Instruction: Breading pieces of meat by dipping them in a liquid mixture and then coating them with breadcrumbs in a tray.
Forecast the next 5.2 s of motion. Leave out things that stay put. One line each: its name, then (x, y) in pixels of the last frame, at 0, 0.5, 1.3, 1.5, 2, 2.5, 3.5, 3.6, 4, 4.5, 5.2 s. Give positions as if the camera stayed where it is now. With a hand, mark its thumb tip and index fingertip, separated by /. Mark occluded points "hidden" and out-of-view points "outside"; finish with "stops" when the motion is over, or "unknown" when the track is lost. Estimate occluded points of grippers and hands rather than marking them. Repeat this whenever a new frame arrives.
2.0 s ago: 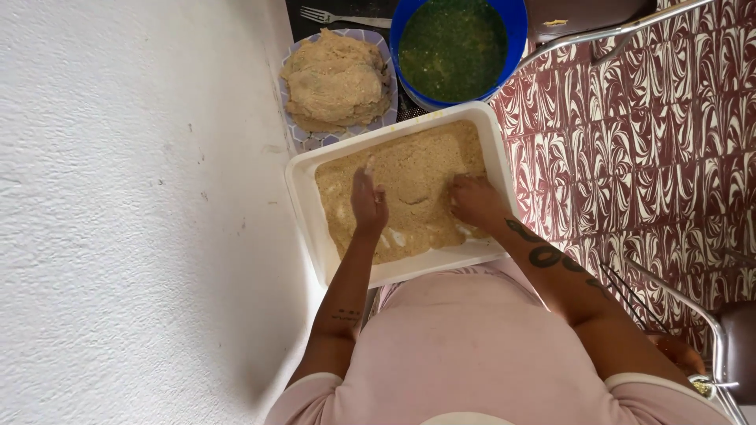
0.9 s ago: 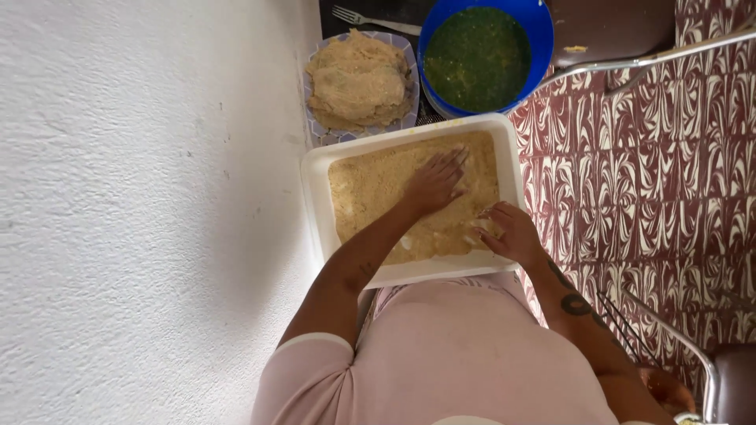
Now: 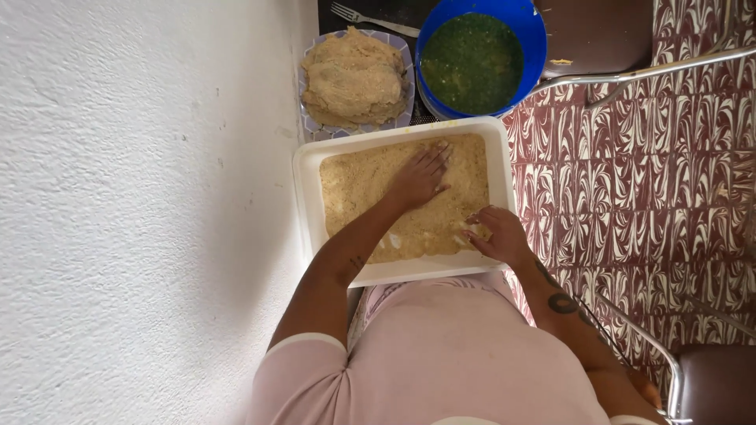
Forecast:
left hand: (457, 187)/(451, 161) (467, 195)/(463, 172) (432, 193)/(428, 168) (418, 187)/(420, 161) (393, 172)/(380, 139) (340, 181)/(350, 169) (349, 181)/(363, 171) (348, 182)/(362, 172) (346, 185)/(360, 175) (345, 187)/(359, 178) (338, 190)/(354, 182)
right hand: (465, 232)/(468, 222) (463, 232)/(467, 223) (461, 232)/(468, 224) (463, 232)/(469, 224) (451, 195)/(468, 175) (440, 177)/(472, 148) (438, 171)/(458, 166) (439, 175)/(453, 170) (439, 172)/(446, 168) (434, 177)/(446, 183) (423, 184)/(433, 180)

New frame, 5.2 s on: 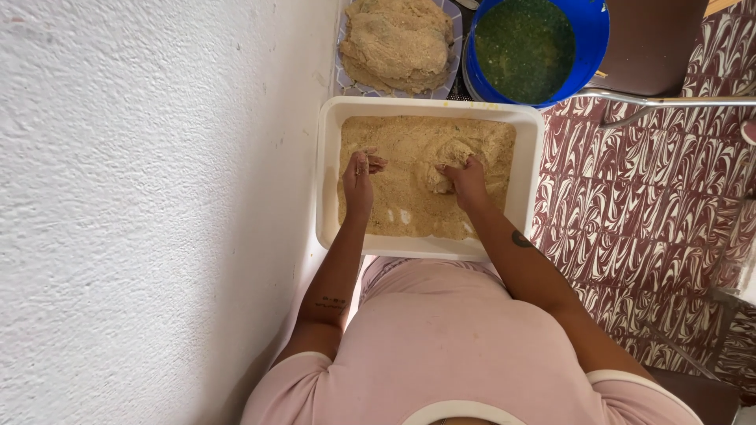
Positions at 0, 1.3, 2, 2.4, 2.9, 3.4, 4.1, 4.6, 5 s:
breaded meat cutlet: (446, 166) (523, 168) (456, 167) (456, 167) (456, 167) hidden hidden hidden hidden
left hand: (361, 155)/(377, 150) (421, 164)/(409, 153) (392, 145)/(386, 127) (424, 171)/(406, 136) (460, 190)/(441, 149) (502, 192)/(499, 157) (490, 180)/(493, 154) (457, 161)/(456, 139) (368, 164)/(356, 153)
right hand: (442, 167)/(453, 165) (525, 175)/(530, 153) (465, 234)/(472, 212) (476, 234)/(482, 216) (488, 241)/(494, 231) (505, 250)/(508, 240) (547, 253)/(545, 242) stops

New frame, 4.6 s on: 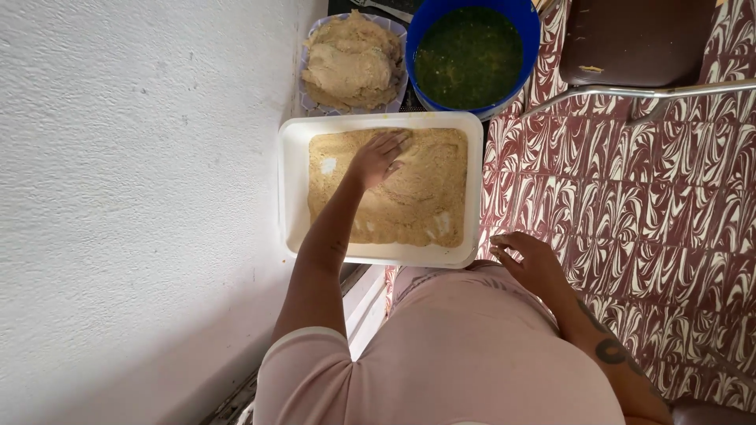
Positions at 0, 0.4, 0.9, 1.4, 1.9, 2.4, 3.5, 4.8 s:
left hand: (409, 164)/(409, 143) (332, 172)/(328, 163) (387, 174)/(367, 154) (342, 169)/(325, 164) (374, 169)/(355, 150) (465, 173)/(447, 153) (452, 196)/(444, 172) (423, 174)/(416, 142)
right hand: (496, 250)/(496, 242) (494, 249)/(496, 241) (495, 252)/(496, 244) (501, 261)/(503, 252) (501, 266)/(503, 256) (503, 267)/(506, 257) (499, 264)/(501, 252) (473, 251)/(475, 241)

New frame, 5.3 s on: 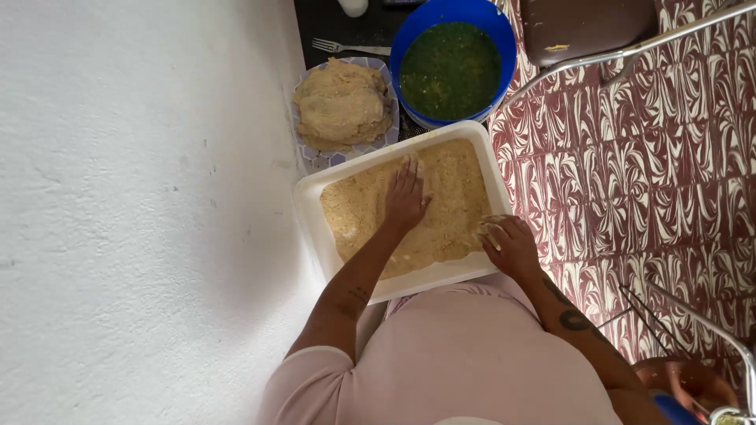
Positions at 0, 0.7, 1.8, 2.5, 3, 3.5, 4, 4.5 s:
left hand: (436, 193)/(422, 168) (475, 201)/(471, 169) (366, 172)/(371, 162) (364, 189)/(375, 183) (364, 192)/(379, 188) (371, 194)/(385, 190) (423, 218)/(426, 178) (385, 174)/(406, 172)
right hand: (476, 235)/(482, 228) (478, 231)/(482, 224) (445, 194)/(455, 158) (443, 182)/(457, 163) (450, 189)/(460, 188) (453, 178)/(458, 173) (446, 203)/(443, 190) (466, 187)/(470, 173)

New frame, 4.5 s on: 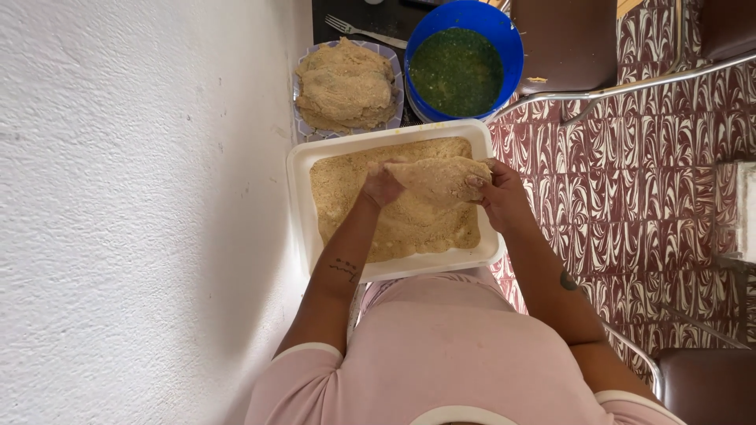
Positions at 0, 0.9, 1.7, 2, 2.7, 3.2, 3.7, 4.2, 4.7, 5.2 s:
breaded meat cutlet: (437, 182) (417, 167) (405, 183) (409, 181) (395, 153) (363, 102) (346, 79) (346, 77) (347, 77) (347, 85)
left hand: (382, 161)/(401, 163) (422, 168)/(422, 170) (412, 183)/(411, 188) (418, 184)/(417, 189) (369, 135)/(375, 134) (324, 89)/(319, 99) (309, 69)/(307, 73) (313, 69)/(311, 73) (317, 75)/(310, 80) (334, 176)/(333, 170)
right hand: (468, 178)/(473, 166) (424, 193)/(436, 151) (441, 185)/(425, 184) (457, 162)/(427, 170) (441, 134)/(392, 138) (403, 50)/(365, 83) (367, 27)/(348, 65) (362, 33)/(353, 66) (360, 41)/(362, 65) (396, 86)/(401, 82)

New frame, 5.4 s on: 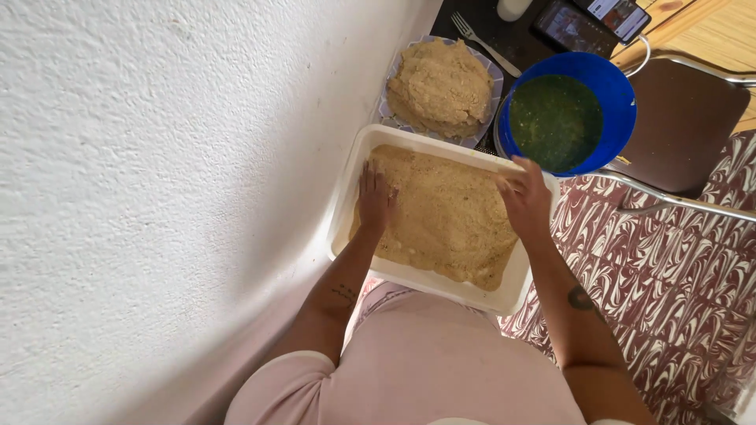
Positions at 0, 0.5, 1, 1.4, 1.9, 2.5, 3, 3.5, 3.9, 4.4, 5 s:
left hand: (399, 185)/(383, 173) (423, 183)/(412, 164) (411, 178)/(398, 159) (452, 192)/(436, 170) (402, 198)/(389, 181) (423, 201)/(409, 182) (415, 204)/(406, 179) (384, 223)/(357, 241) (397, 223)/(377, 246) (425, 230)/(404, 249) (448, 227)/(426, 246)
right hand: (498, 176)/(512, 159) (515, 222)/(550, 197) (511, 225)/(544, 198) (505, 226)/(544, 196) (507, 222)/(544, 195) (507, 225)/(544, 197) (511, 223)/(547, 196) (511, 223)/(547, 197) (508, 221)/(544, 196) stops

